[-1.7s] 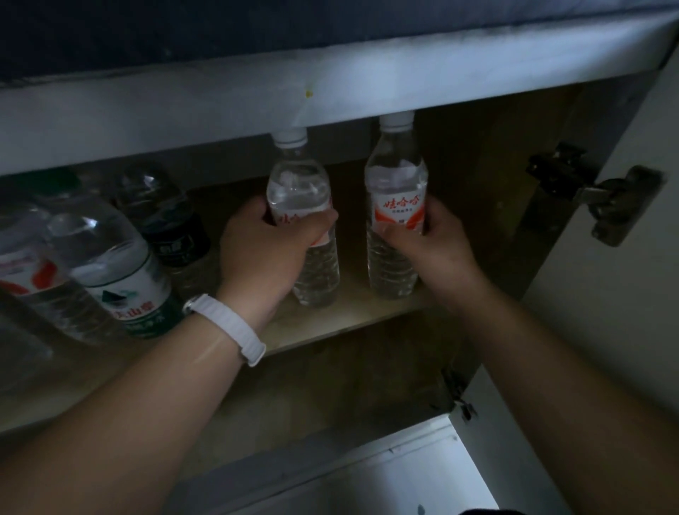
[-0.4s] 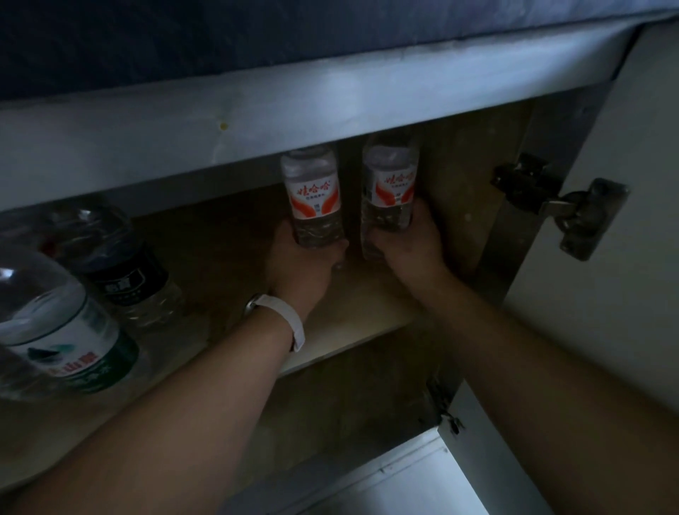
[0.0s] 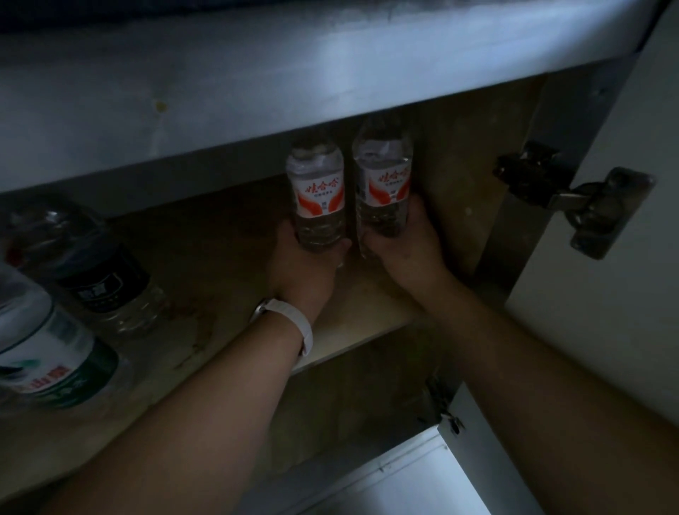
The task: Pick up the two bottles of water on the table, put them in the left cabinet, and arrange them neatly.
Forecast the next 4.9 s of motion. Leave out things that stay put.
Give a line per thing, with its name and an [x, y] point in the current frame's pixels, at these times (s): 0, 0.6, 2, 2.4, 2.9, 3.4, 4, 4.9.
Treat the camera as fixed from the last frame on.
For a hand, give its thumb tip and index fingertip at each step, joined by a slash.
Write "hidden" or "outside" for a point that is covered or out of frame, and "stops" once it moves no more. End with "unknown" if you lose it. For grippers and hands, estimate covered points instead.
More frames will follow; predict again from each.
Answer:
green-capped water bottle: [37, 345] [37, 345] [41, 315] [139, 260] [166, 245] [166, 233] stops
dark-label water bottle: [90, 274] [90, 274] [168, 246] [245, 220] [249, 219] [253, 215] stops
red-label water bottle: hidden hidden outside outside outside outside outside [38, 254]
left hand: [349, 236]/[303, 210] [284, 310]/[265, 272] [112, 343]/[53, 324] [183, 281]/[138, 265] [204, 266]/[155, 247] [135, 334]/[78, 294] outside [3, 353]/outside
right hand: [360, 228]/[386, 190] [347, 259]/[382, 220] [149, 295]/[189, 236] [222, 267]/[256, 216] [233, 264]/[261, 218] [223, 276]/[261, 211] outside/[36, 266] [23, 318]/[67, 271]

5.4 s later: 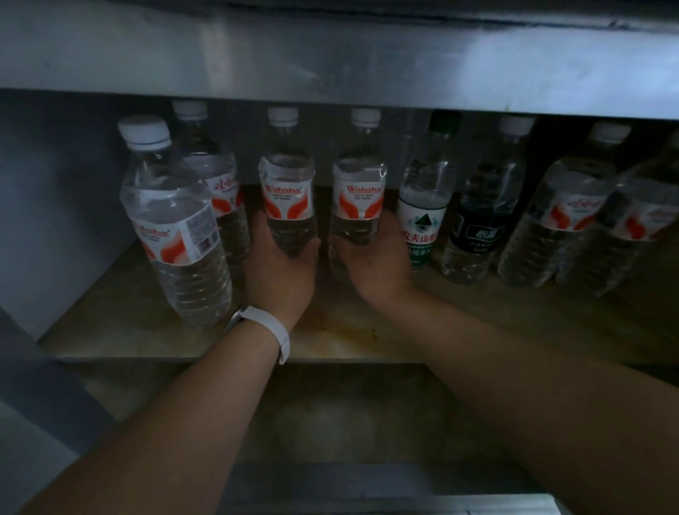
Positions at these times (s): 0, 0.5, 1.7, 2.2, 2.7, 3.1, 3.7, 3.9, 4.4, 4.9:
red-label water bottle: [175, 228] [175, 228] [171, 226] [107, 201] [120, 199] [123, 198] [123, 198] [123, 199] [127, 207] [127, 207]
red-label water bottle: [212, 186] [212, 186] [212, 186] [209, 194] [209, 196] [197, 197] [199, 193] [198, 194] [203, 205] [203, 205]
left hand: [314, 233]/[281, 201] [311, 239]/[279, 205] [219, 252]/[144, 216] [147, 211]/[92, 188] [167, 225]/[109, 195] [174, 235]/[116, 202] [173, 237]/[125, 208] [174, 237]/[126, 207] [215, 292]/[194, 253] [318, 423]/[312, 366]
right hand: [332, 237]/[356, 212] [325, 241]/[349, 211] [224, 266]/[244, 225] [196, 252]/[227, 203] [195, 256]/[232, 210] [190, 252]/[233, 222] [192, 248]/[238, 219] [198, 246]/[235, 218] [229, 306]/[237, 269] [378, 407]/[373, 361]

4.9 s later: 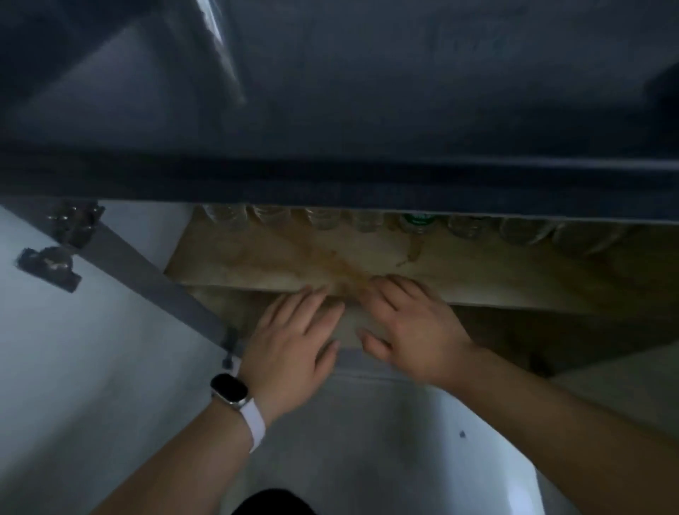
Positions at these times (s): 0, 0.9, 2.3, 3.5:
pale cabinet door: [615, 414] [615, 414] [602, 472] [524, 401]
pale cabinet door: [90, 361] [90, 361] [79, 452] [215, 320]
left hand: [332, 339]/[331, 305] [104, 331]/[165, 268] outside [334, 377]/[338, 189]
right hand: [367, 334]/[372, 304] outside/[676, 300] unknown

